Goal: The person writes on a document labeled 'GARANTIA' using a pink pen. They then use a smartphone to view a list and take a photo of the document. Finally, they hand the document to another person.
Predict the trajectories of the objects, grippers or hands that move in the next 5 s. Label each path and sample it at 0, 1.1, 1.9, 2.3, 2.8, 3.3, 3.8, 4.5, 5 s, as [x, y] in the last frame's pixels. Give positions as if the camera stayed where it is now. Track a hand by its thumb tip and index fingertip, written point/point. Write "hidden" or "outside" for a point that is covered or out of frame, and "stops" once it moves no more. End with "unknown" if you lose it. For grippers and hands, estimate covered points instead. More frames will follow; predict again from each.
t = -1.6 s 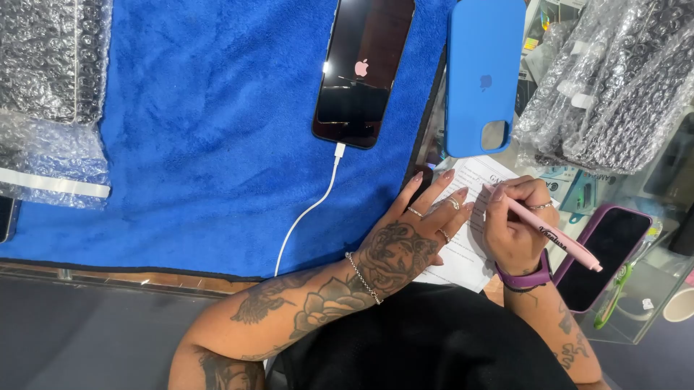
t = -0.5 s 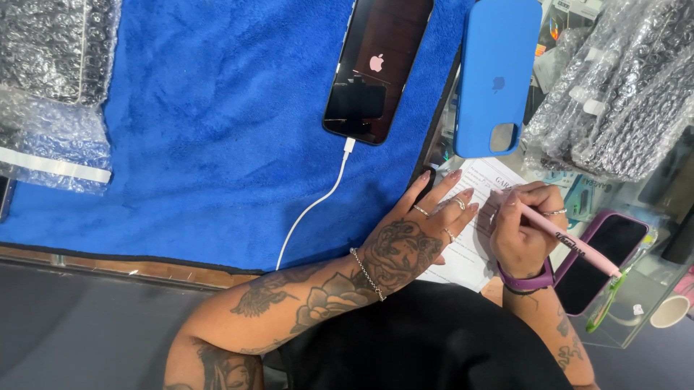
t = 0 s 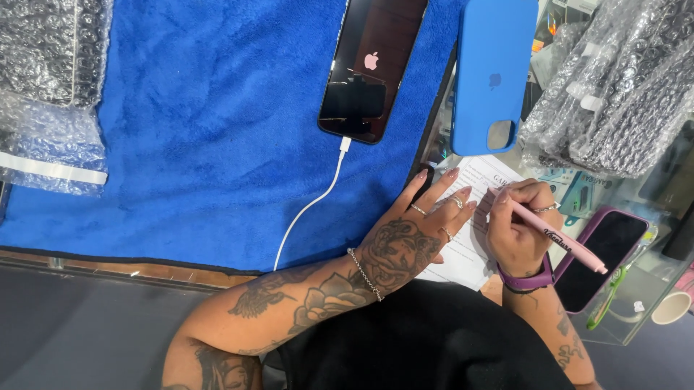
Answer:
pink pen: [550, 232] [554, 231] [558, 251] [560, 236] [559, 243] [549, 249] [552, 240] [550, 236] [545, 235]
white GARANTIA document: [473, 223] [473, 223] [470, 225] [459, 227] stops
left hand: [442, 260]/[473, 205] [441, 262]/[474, 208] [431, 260]/[467, 203] [416, 264]/[468, 214] [456, 252]/[466, 219] stops
right hand: [507, 188]/[510, 199] [511, 187]/[512, 200] [518, 215]/[523, 203] [516, 198]/[515, 200] [515, 205]/[513, 206] [509, 203]/[512, 209] [507, 200]/[509, 210] [505, 196]/[506, 207] [502, 196]/[504, 205]

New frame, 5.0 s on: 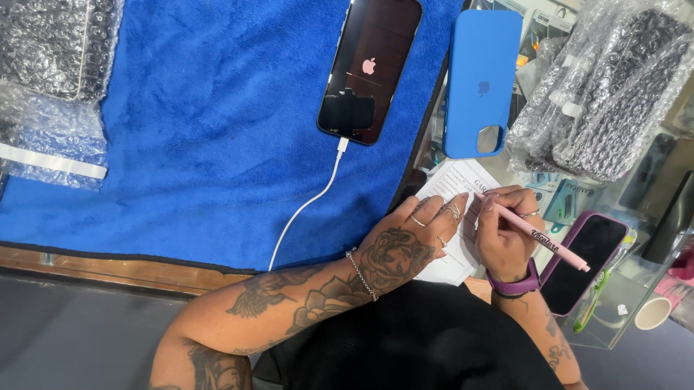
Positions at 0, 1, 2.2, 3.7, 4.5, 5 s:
left hand: [446, 247]/[458, 213] [447, 247]/[459, 210] [449, 248]/[458, 212] [445, 264]/[460, 215] stops

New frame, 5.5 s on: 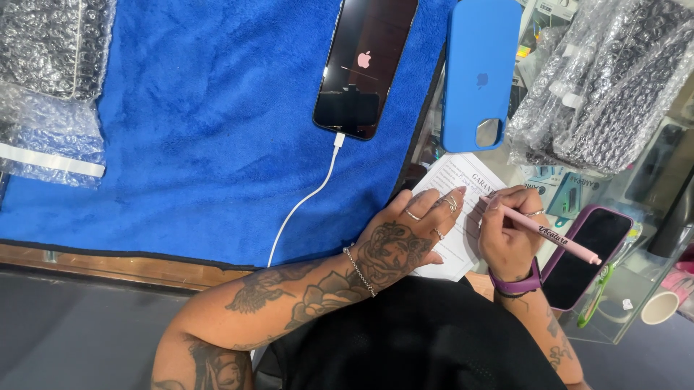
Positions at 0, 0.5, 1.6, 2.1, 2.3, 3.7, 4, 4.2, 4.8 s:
pink pen: [541, 230] [576, 222] [516, 307] [545, 234] [524, 231] [528, 231] [531, 229] [528, 231] [530, 241]
white GARANTIA document: [450, 218] [471, 231] [481, 243] [480, 238] [474, 232] [469, 227] stops
left hand: [442, 259]/[456, 209] [441, 265]/[469, 215] [456, 275]/[492, 226] [432, 269]/[480, 231] [422, 267]/[465, 228] [434, 269]/[462, 228] [432, 269]/[461, 228] [433, 269]/[462, 229] [421, 265]/[465, 224]
right hand: [499, 194]/[499, 209] [536, 182]/[532, 190] [495, 260]/[487, 264] [506, 208]/[507, 204] [496, 198]/[494, 199] [488, 194]/[491, 199] [492, 193]/[493, 200] [489, 196]/[490, 204] [491, 201]/[494, 208]

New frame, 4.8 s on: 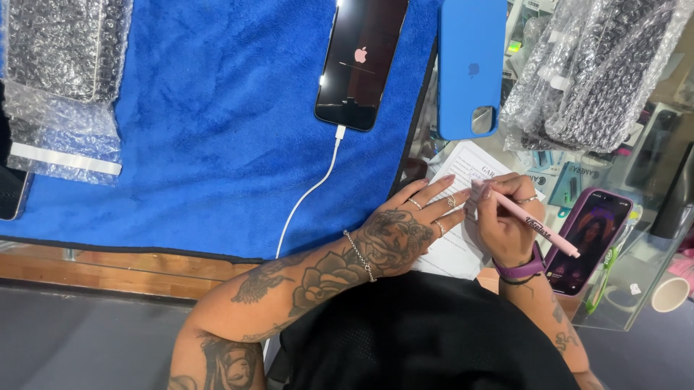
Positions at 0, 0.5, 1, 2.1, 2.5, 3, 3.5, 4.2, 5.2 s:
right hand: [488, 183]/[492, 191] [486, 183]/[489, 190] [486, 182]/[489, 189] [495, 181]/[495, 190] [497, 186]/[500, 193] [493, 186]/[495, 197] [501, 185]/[502, 195] [503, 186]/[504, 197] [496, 192]/[499, 203]

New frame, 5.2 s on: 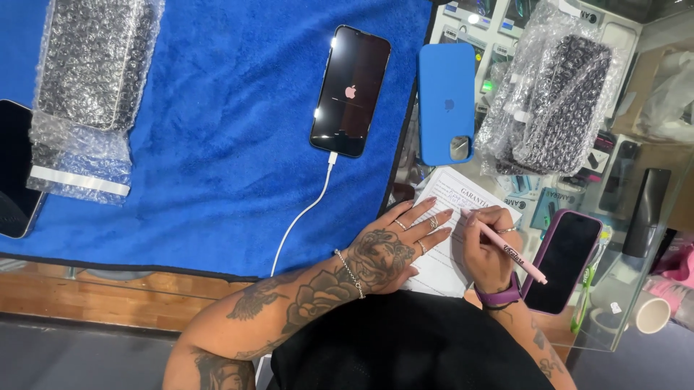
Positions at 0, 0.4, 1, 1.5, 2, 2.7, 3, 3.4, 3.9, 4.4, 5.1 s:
pink pen: [505, 247] [509, 248] [522, 253] [548, 261] [549, 313] [521, 298] [544, 290] [527, 288] [489, 280] [482, 256] [476, 249]
white GARANTIA document: [453, 234] [453, 234] [453, 234] [453, 234] [453, 234] [438, 235] [444, 230] [454, 235] [456, 235] [453, 235] [452, 230]
left hand: [415, 270]/[451, 228] [416, 271]/[450, 230] [419, 287]/[453, 241] [417, 265]/[450, 233] [404, 285]/[443, 226] [400, 271]/[435, 214] [407, 281]/[447, 201] [412, 261]/[448, 187] [415, 260]/[448, 202] [420, 253]/[438, 201] [419, 249]/[432, 197]
right hand: [473, 212]/[477, 221] [476, 215]/[477, 224] [489, 225]/[485, 237] [515, 222]/[511, 229] [528, 272]/[512, 259] [504, 258]/[499, 246] [540, 260]/[526, 232] [520, 252]/[513, 231] [462, 261]/[467, 236] [440, 238]/[441, 237] [435, 225]/[439, 232]

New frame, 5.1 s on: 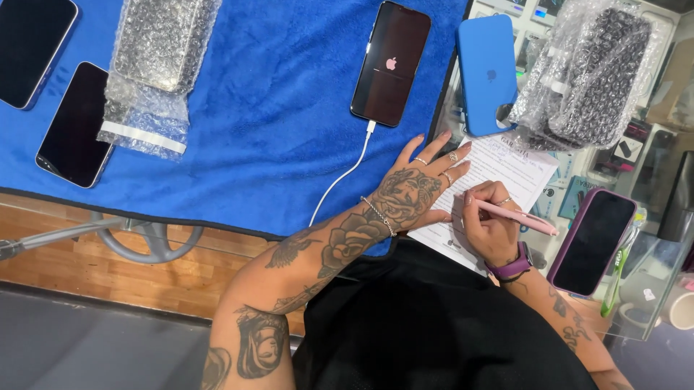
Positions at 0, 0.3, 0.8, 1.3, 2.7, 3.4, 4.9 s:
pink pen: [511, 214] [511, 214] [506, 213] [508, 214] [608, 297] [603, 301] [582, 242]
smartphone in purple case: [593, 242] [593, 242] [593, 242] [593, 242] [589, 241] [574, 231] [506, 152]
left hand: [452, 216]/[467, 164] [450, 215]/[469, 162] [447, 216]/[467, 165] [446, 214]/[465, 165] [470, 220]/[484, 165] [496, 234]/[509, 174] [504, 141]/[521, 144]
right hand: [469, 193]/[472, 200] [469, 191]/[471, 200] [467, 191]/[469, 199] [466, 190]/[468, 201] [606, 261]/[618, 244] [575, 264]/[645, 282] [545, 206]/[582, 180]

